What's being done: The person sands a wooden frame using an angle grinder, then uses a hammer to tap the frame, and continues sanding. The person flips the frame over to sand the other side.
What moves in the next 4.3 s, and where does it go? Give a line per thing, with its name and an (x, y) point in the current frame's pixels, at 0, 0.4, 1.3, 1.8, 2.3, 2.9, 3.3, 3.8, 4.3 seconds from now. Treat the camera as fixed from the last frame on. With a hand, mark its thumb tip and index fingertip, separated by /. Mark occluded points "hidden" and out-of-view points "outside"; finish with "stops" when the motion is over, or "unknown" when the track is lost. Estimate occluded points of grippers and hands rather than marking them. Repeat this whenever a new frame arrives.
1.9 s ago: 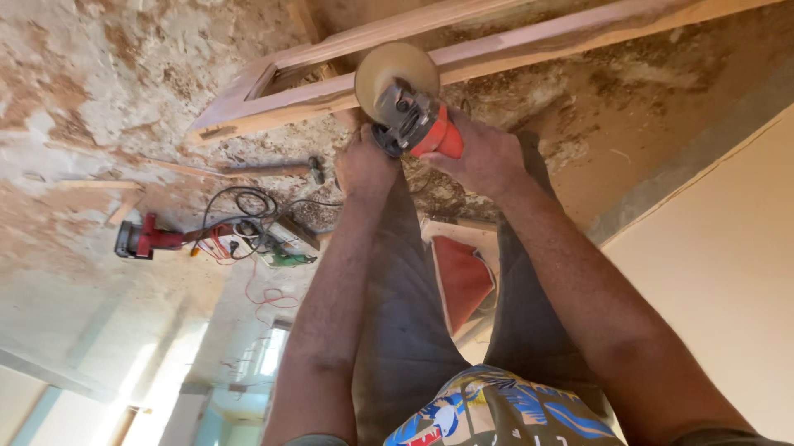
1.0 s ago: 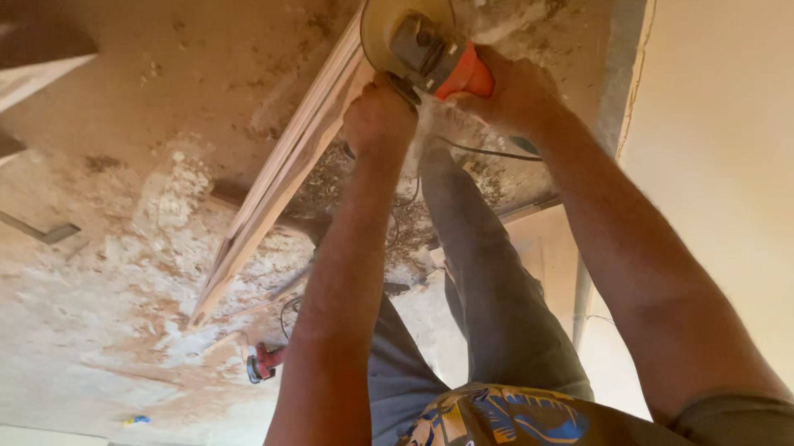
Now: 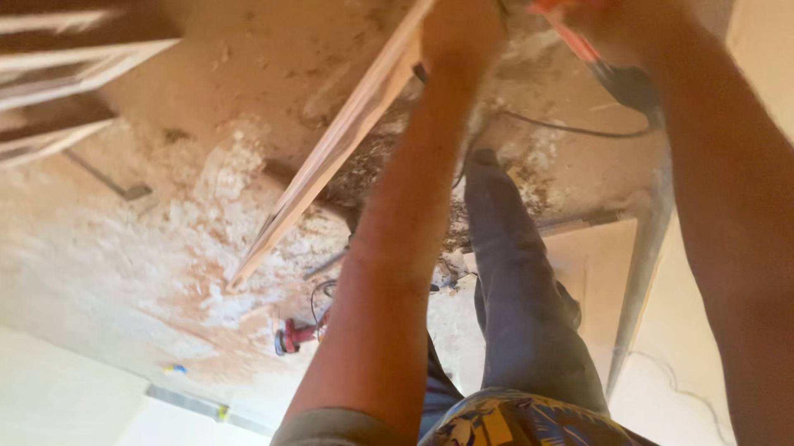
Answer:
red and black angle grinder: (573, 35) (433, 106) (270, 279) (315, 237) (296, 256) (318, 239) (371, 188) (531, 76) (385, 149)
left hand: (492, 17)/(478, 9) (394, 130)/(387, 122) (285, 286)/(279, 285) (329, 256)/(313, 250) (311, 267)/(305, 265) (333, 259)/(317, 253) (373, 212)/(351, 198) (459, 100)/(452, 85) (368, 160)/(359, 162)
right hand: (547, 33)/(574, 8) (430, 138)/(440, 97) (272, 311)/(242, 270) (330, 271)/(303, 226) (302, 291)/(279, 245) (335, 275)/(309, 231) (392, 227)/(380, 167) (526, 119)/(556, 40) (415, 196)/(422, 127)

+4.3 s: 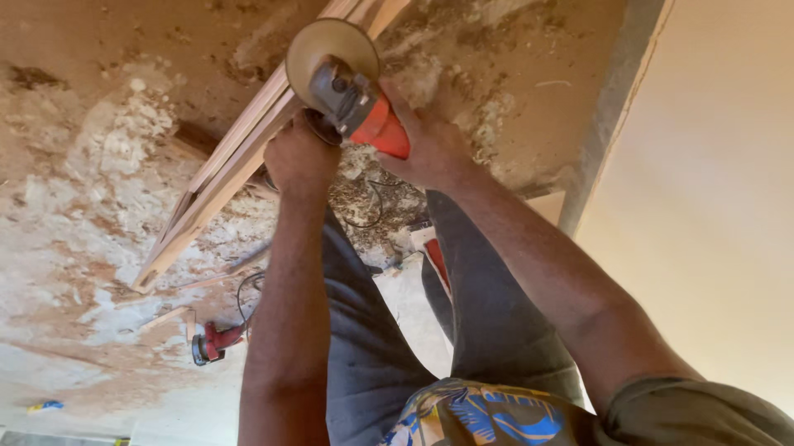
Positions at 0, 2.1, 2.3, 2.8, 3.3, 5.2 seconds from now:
red and black angle grinder: (354, 102) outside (404, 42) (246, 185) (193, 256) outside
left hand: (331, 116)/(319, 118) (402, 6)/outside (352, 75)/(348, 61) (258, 209)/(249, 203) (216, 262)/(209, 266) (629, 80)/outside
right hand: (388, 158)/(401, 75) (479, 19)/outside (413, 88)/outside (256, 229)/(206, 164) (214, 282)/(158, 242) outside

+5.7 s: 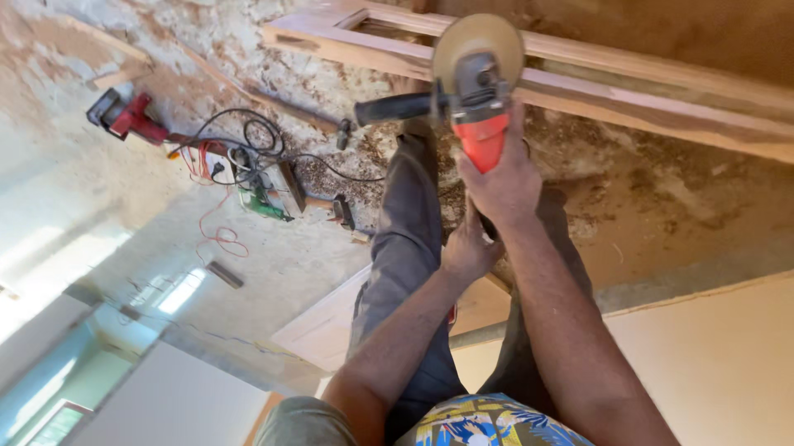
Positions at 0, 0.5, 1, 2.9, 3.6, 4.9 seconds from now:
red and black angle grinder: (479, 109) (352, 95) (593, 236) hidden hidden hidden
long pale wooden frame: (564, 74) (564, 74) (564, 74) (564, 74) (493, 60) (511, 31)
left hand: (505, 241)/(465, 191) (452, 210)/(417, 178) (542, 338)/(520, 254) (456, 12)/outside (404, 35)/outside outside
right hand: (458, 158)/(525, 97) (351, 146)/(372, 61) (544, 261)/(591, 248) (350, 318)/(356, 316) (201, 173)/(208, 165) (394, 21)/(369, 3)

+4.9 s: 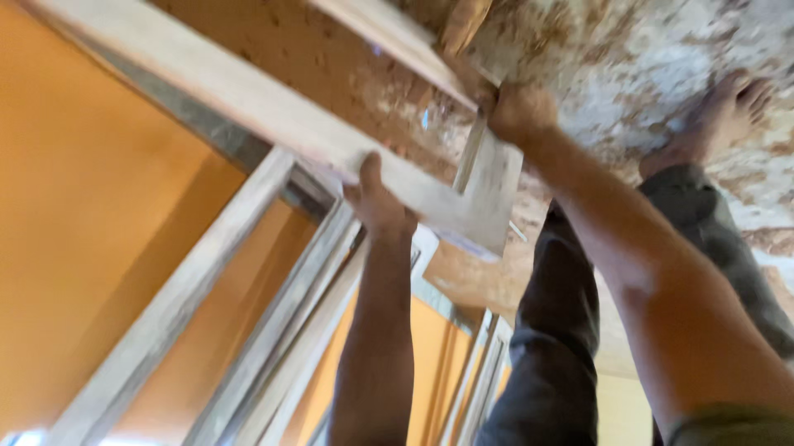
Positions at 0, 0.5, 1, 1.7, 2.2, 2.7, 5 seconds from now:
long pale wooden frame: (304, 81) (285, 61) (352, 96) (266, 98) (424, 238) (438, 221) (431, 127)
dark wooden wedge: (475, 87) (464, 80) (487, 107) outside stops
left hand: (375, 152)/(367, 143) (381, 156)/(360, 143) (378, 136)/(376, 138) (342, 202)/(349, 180) (453, 361)/(492, 330) (460, 230)/(506, 191) unknown
right hand: (462, 86)/(494, 96) (463, 91)/(495, 99) (507, 128)/(536, 137) (586, 152)/(611, 101) outside/(743, 350) outside/(780, 380) (486, 171)/(472, 87)

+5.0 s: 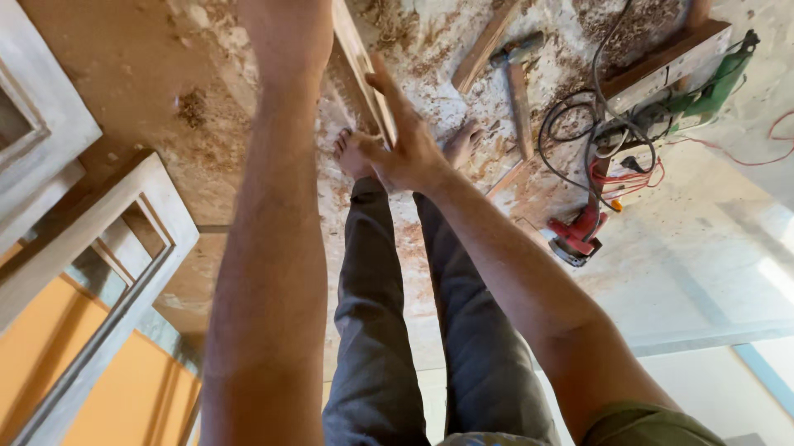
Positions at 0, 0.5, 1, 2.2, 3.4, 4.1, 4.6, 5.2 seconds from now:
long pale wooden frame: (360, 62) (291, 45) (253, 26) (234, 18) outside outside (230, 8) (259, 50)
wooden-handled hammer: (519, 97) (519, 97) (519, 97) (509, 99) (407, 216) (366, 187) (382, 189) (418, 165)
dark wooden wedge: (485, 46) (474, 61) (376, 53) (369, 54) stops
right hand: (363, 135)/(387, 48) (461, 37)/(489, 36) (385, 70)/(385, 45) (496, 97)/(515, 82) (386, 238)/(406, 209) (355, 218)/(378, 201) (369, 216)/(387, 193) (406, 181)/(415, 165)

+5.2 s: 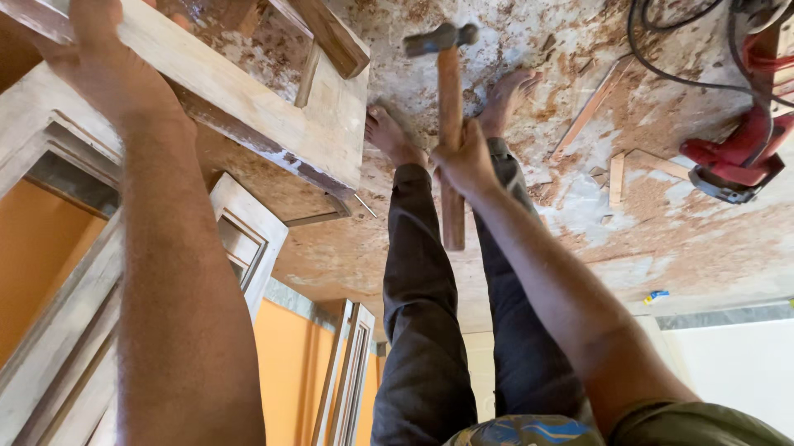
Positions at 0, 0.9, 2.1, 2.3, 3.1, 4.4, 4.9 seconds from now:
long pale wooden frame: (230, 62) outside outside outside outside stops
wooden-handled hammer: (450, 124) outside stops
left hand: outside outside (265, 49)/(183, 10) outside (456, 24)/(408, 0) outside/(416, 20) outside
right hand: (435, 148)/(448, 124) (303, 49)/(294, 20) unknown

